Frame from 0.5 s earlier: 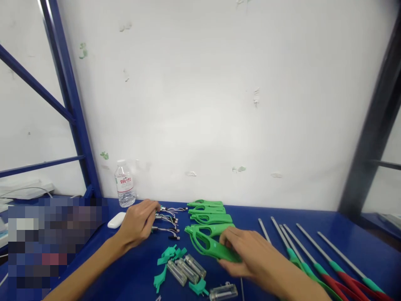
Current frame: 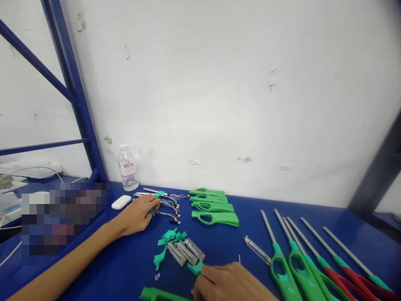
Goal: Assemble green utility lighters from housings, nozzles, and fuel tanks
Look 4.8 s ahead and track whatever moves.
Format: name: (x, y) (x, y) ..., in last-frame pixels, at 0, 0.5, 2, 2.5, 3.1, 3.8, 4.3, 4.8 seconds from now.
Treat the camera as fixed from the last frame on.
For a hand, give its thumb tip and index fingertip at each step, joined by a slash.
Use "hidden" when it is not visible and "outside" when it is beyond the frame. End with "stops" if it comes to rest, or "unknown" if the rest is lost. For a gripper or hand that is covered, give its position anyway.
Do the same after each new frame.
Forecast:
green housing cover half: (210, 240) (208, 254) (199, 247) stops
green housing base half: (172, 298) outside outside (209, 254) (213, 237) (210, 239) stops
metal nozzle with teal collar and wires: (152, 212) (150, 209) (159, 215) (161, 218) (165, 226) (167, 226) (167, 232) (167, 232)
left hand: (159, 214)/(159, 207) (160, 213)/(161, 205) (172, 223)/(170, 214) (172, 222)/(175, 215) (175, 229)/(176, 225) (176, 228)/(176, 223) (178, 234)/(179, 230) (178, 230)/(177, 226)
right hand: outside/(197, 299) (209, 266)/(212, 253) outside (214, 263)/(217, 252) (214, 242)/(217, 231) (214, 247)/(218, 235) stops

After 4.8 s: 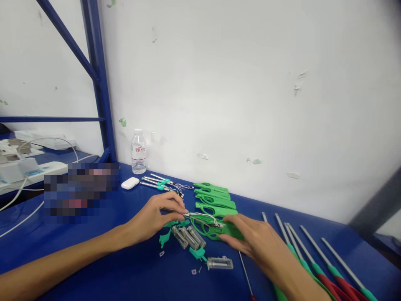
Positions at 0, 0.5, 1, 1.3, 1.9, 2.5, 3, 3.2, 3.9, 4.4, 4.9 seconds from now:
green housing base half: (217, 227) (217, 227) (215, 230) (214, 232) (211, 249) (200, 297) (199, 298) (196, 298) (201, 296) stops
metal nozzle with teal collar and wires: (175, 215) (174, 216) (172, 222) (171, 224) (166, 240) (156, 282) (155, 282) (154, 280) (161, 273) stops
teal plastic trigger: (198, 253) (198, 253) (198, 253) (198, 253) (198, 253) (198, 253) (198, 253) (198, 253) (198, 253) (196, 244) (192, 254)
left hand: (187, 215)/(185, 212) (186, 214)/(185, 214) (184, 224)/(184, 221) (184, 226)/(184, 223) (174, 250)/(181, 242) (157, 297)/(172, 293) outside/(175, 294) (173, 295)/(178, 286) (195, 255)/(191, 253) (194, 238)/(196, 243) (198, 248)/(192, 252)
right hand: (224, 235)/(223, 224) (223, 236)/(223, 224) (220, 237)/(221, 226) (219, 239)/(219, 228) (216, 260)/(212, 238) (211, 275)/(223, 281) (217, 262)/(215, 259) (213, 264)/(212, 264) outside outside outside

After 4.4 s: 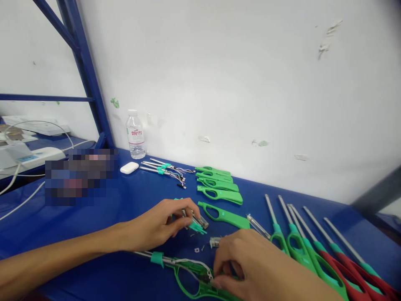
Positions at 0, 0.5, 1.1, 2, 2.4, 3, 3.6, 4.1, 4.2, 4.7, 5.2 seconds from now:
metal nozzle with teal collar and wires: (157, 258) (157, 258) (157, 258) (157, 258) (157, 258) (157, 258) hidden hidden hidden hidden (164, 249)
teal plastic trigger: (197, 227) (193, 237) (195, 256) (194, 262) (193, 264) (193, 266) (194, 260) stops
left hand: (194, 221)/(197, 225) (198, 230)/(193, 234) (191, 248)/(187, 251) (182, 261)/(177, 258) (179, 263)/(176, 261) (180, 267)/(176, 264) (185, 259)/(177, 257) (185, 260)/(178, 258) (185, 260)/(177, 259) (185, 260)/(180, 258) (182, 261)/(181, 259)
right hand: (221, 282)/(220, 292) (224, 282)/(221, 287) (228, 281)/(229, 285) (220, 276)/(228, 281) (214, 272)/(224, 278) (214, 273)/(224, 279) (215, 268)/(223, 275) (212, 265)/(218, 272) (213, 264)/(218, 272) (215, 255)/(217, 268) (208, 263)/(211, 269)

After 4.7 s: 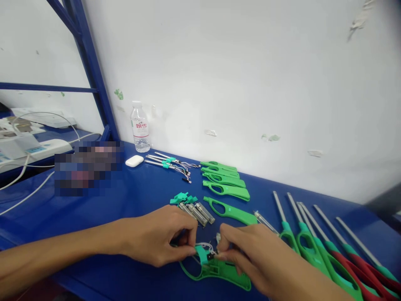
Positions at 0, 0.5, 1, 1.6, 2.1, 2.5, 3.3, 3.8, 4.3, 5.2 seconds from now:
metal nozzle with teal collar and wires: hidden (170, 245) (170, 245) (171, 245) (173, 232) (173, 224) (173, 230) (173, 240) (173, 240) (171, 247)
teal plastic trigger: (202, 254) (201, 255) (201, 254) (199, 251) (200, 237) (198, 227) (199, 236) (197, 248) (197, 249) (196, 259)
left hand: (191, 255)/(186, 253) (188, 255)/(188, 254) (190, 253)/(188, 253) (190, 251)/(193, 245) (197, 238)/(210, 234) (195, 228)/(208, 226) (198, 235)/(211, 233) (192, 243)/(207, 248) (192, 247)/(201, 247) (188, 259)/(202, 257)
right hand: (222, 251)/(224, 264) (214, 259)/(218, 264) (217, 252)/(220, 261) (214, 253)/(218, 260) (218, 229)/(219, 244) (208, 251)/(210, 248) (206, 248)/(211, 256) (209, 232)/(202, 238) (207, 228)/(202, 237) (208, 274)/(222, 281)

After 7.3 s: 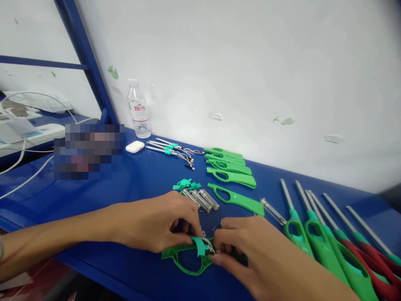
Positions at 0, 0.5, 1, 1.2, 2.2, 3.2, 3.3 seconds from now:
green housing base half: (204, 258) (204, 258) (204, 258) (204, 258) (208, 241) (207, 245) (207, 245)
metal nozzle with teal collar and wires: (174, 232) (174, 233) (174, 236) (174, 236) (170, 207) stops
teal plastic trigger: (200, 246) (199, 247) (200, 251) (200, 251) (199, 233) (198, 239) (198, 239)
left hand: (188, 246)/(199, 250) (191, 243)/(203, 248) (190, 249)/(200, 250) (189, 255)/(199, 252) (190, 221)/(202, 231) (188, 228)/(198, 243) (188, 229)/(197, 244)
right hand: (210, 254)/(223, 266) (209, 255)/(225, 265) (210, 256)/(224, 266) (209, 254)/(224, 265) (208, 240)/(217, 256) (219, 246)/(218, 264) (218, 246)/(217, 263)

